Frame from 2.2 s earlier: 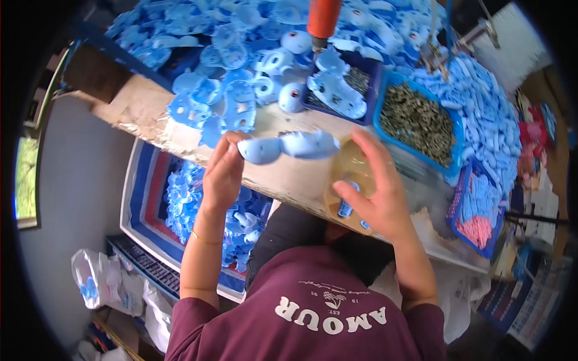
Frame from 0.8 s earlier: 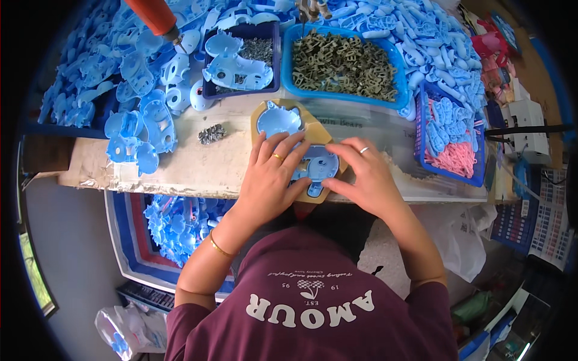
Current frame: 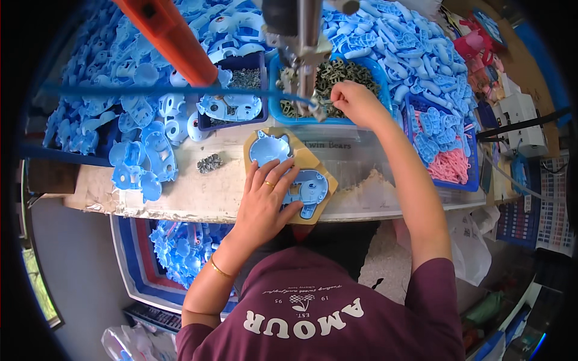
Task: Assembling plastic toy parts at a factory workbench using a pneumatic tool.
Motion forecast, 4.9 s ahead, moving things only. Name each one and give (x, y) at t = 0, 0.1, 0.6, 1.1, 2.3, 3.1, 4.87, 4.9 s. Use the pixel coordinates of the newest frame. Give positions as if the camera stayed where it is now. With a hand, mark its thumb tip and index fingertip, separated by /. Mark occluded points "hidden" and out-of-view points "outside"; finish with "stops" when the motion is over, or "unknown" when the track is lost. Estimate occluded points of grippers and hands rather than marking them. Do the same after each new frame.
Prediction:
pink plastic lever: hidden hidden hidden hidden (322, 188) (307, 192) (292, 185) (292, 185)
small olive-grey clip: hidden hidden (323, 171) (306, 174) (305, 185) (296, 190) hidden hidden
left hand: (299, 204)/(296, 169) (298, 204)/(297, 169) (317, 181)/(318, 159) (301, 179)/(306, 169) (299, 173)/(300, 178) (296, 180)/(298, 184) (280, 206)/(280, 187) (279, 206)/(280, 187)
right hand: (336, 103)/(334, 98) (339, 99)/(340, 95) (343, 171)/(339, 165) (457, 172)/(459, 165) (333, 191)/(336, 185) (315, 198)/(313, 185) (309, 186)/(312, 185) (309, 186)/(312, 185)

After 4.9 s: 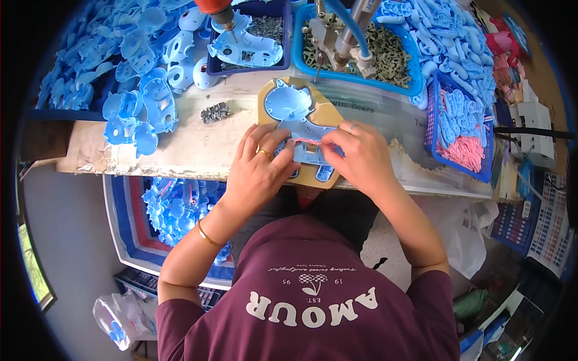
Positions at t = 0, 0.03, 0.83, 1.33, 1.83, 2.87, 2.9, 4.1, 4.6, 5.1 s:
orange electric screwdriver: (215, 7) (215, 7) outside outside outside (405, 40) (404, 41) (367, 28) (171, 16) (171, 16)
black and silver pneumatic screwdriver: (354, 25) (354, 25) (354, 25) (354, 25) (354, 25) hidden hidden hidden outside (371, 39)
left hand: (290, 165)/(294, 144) (290, 165)/(294, 144) (299, 165)/(296, 143) (275, 20)/(280, 19) (277, 25)/(280, 19) (334, 154)/(327, 143) (334, 156)/(328, 144) (318, 161)/(320, 141) (297, 172)/(306, 150) (305, 172)/(306, 144)

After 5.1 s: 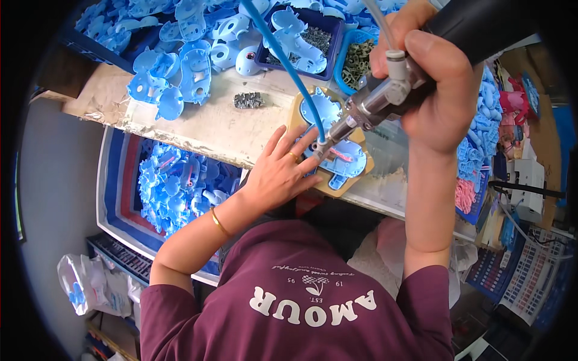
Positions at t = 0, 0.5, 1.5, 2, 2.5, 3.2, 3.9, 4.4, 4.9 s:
blue toy body shell: (295, 43) (295, 43) (295, 43) (295, 43) (295, 43) (295, 43) (298, 90) (328, 138) (333, 140)
black and silver pneumatic screwdriver: (411, 77) (381, 84) (390, 3) stops
blue toy leg piece: hidden hidden hidden (398, 161) (348, 162) (343, 169) (339, 180) stops
left hand: (315, 179)/(323, 153) (314, 177)/(324, 151) (168, 190)/(167, 156) (352, 188)/(362, 160) (326, 185)/(339, 167) (294, 163)/(304, 143) (266, 128)/(289, 113) (311, 177)/(328, 160) (333, 175)/(341, 139)
right hand: (435, 42)/outside (376, 45)/(399, 8) (441, 83)/(448, 76) (411, 163)/(401, 148) (460, 140)/(469, 142) (343, 167)/(350, 152) (369, 153)/(369, 149) (353, 180)/(361, 146) (349, 177)/(355, 144)

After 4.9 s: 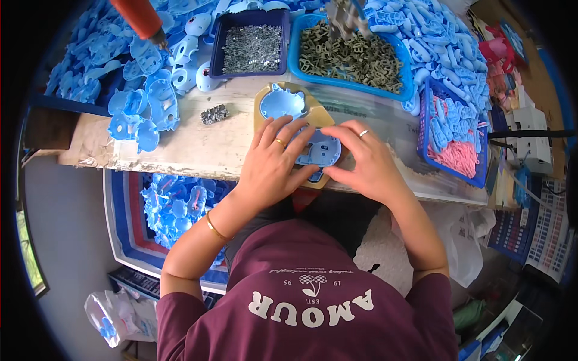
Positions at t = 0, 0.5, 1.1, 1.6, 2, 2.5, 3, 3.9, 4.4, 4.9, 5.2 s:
pink plastic lever: hidden hidden hidden hidden hidden hidden (384, 143) (323, 151) (294, 143) (291, 143) (296, 143)
small olive-grey clip: hidden hidden hidden (318, 140) (322, 147) (317, 149) (318, 140) (318, 145) (290, 137) (288, 136) hidden
left hand: (313, 168)/(311, 129) (311, 166)/(311, 131) (312, 168)/(312, 131) (316, 131)/(321, 122) (320, 142)/(327, 136) (316, 145)/(322, 140) (316, 128)/(320, 131) (313, 138)/(316, 143) (249, 113)/(258, 109) (265, 136)/(269, 128) (279, 162)/(286, 143)
right hand: (330, 167)/(327, 131) (352, 89)/(350, 74) (337, 49)/(333, 45) (338, 146)/(337, 134) (447, 147)/(450, 143) (456, 159)/(451, 152) (392, 154)/(386, 144) (325, 157)/(327, 143) (295, 147)/(300, 141) stops

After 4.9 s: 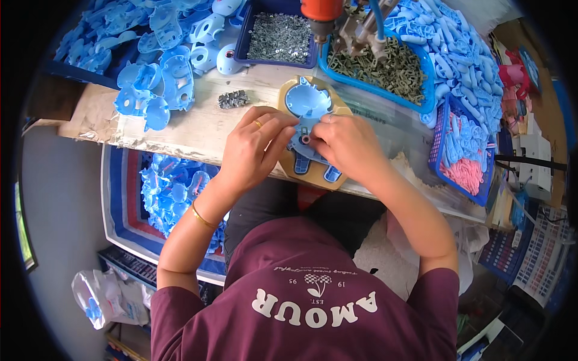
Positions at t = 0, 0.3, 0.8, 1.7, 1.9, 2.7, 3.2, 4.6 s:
orange electric screwdriver: (322, 9) (322, 9) (322, 9) (322, 9) outside outside outside (402, 38)
pink plastic lever: (311, 139) (316, 140) (324, 141) stops
left hand: (287, 129)/(293, 121) (296, 157)/(307, 139) (298, 160)/(308, 141) (287, 112)/(289, 101) (265, 57)/(266, 53) (284, 48)/(272, 47) (274, 49)/(268, 48) (351, 127)/(338, 121)
right hand: (314, 143)/(321, 140) (317, 142)/(320, 139) (339, 148)/(344, 146) unknown

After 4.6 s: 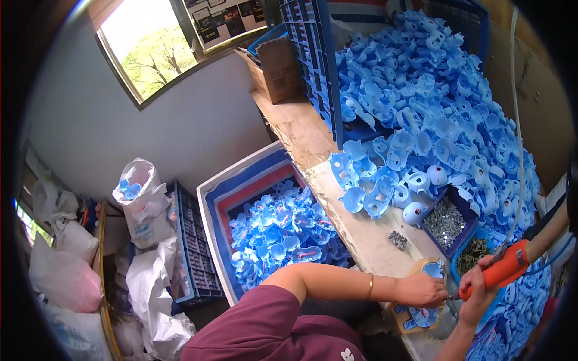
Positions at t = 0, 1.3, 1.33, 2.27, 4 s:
blue toy body shell: (426, 296) (426, 296) (426, 296) (426, 296) (334, 261)
orange electric screwdriver: (499, 269) (489, 292) (488, 292) (469, 213) (469, 213)
pink plastic lever: (430, 300) (430, 300) (430, 300) (430, 300) (341, 272)
left hand: (437, 305)/(434, 297) (407, 320)/(421, 312) (407, 320)/(421, 311) (396, 312)/(411, 307) (301, 252)/(312, 242)
right hand: (478, 268)/(484, 260) (455, 290)/(464, 284) (455, 290)/(464, 284) (563, 226)/(567, 206) (531, 291)/(538, 284)

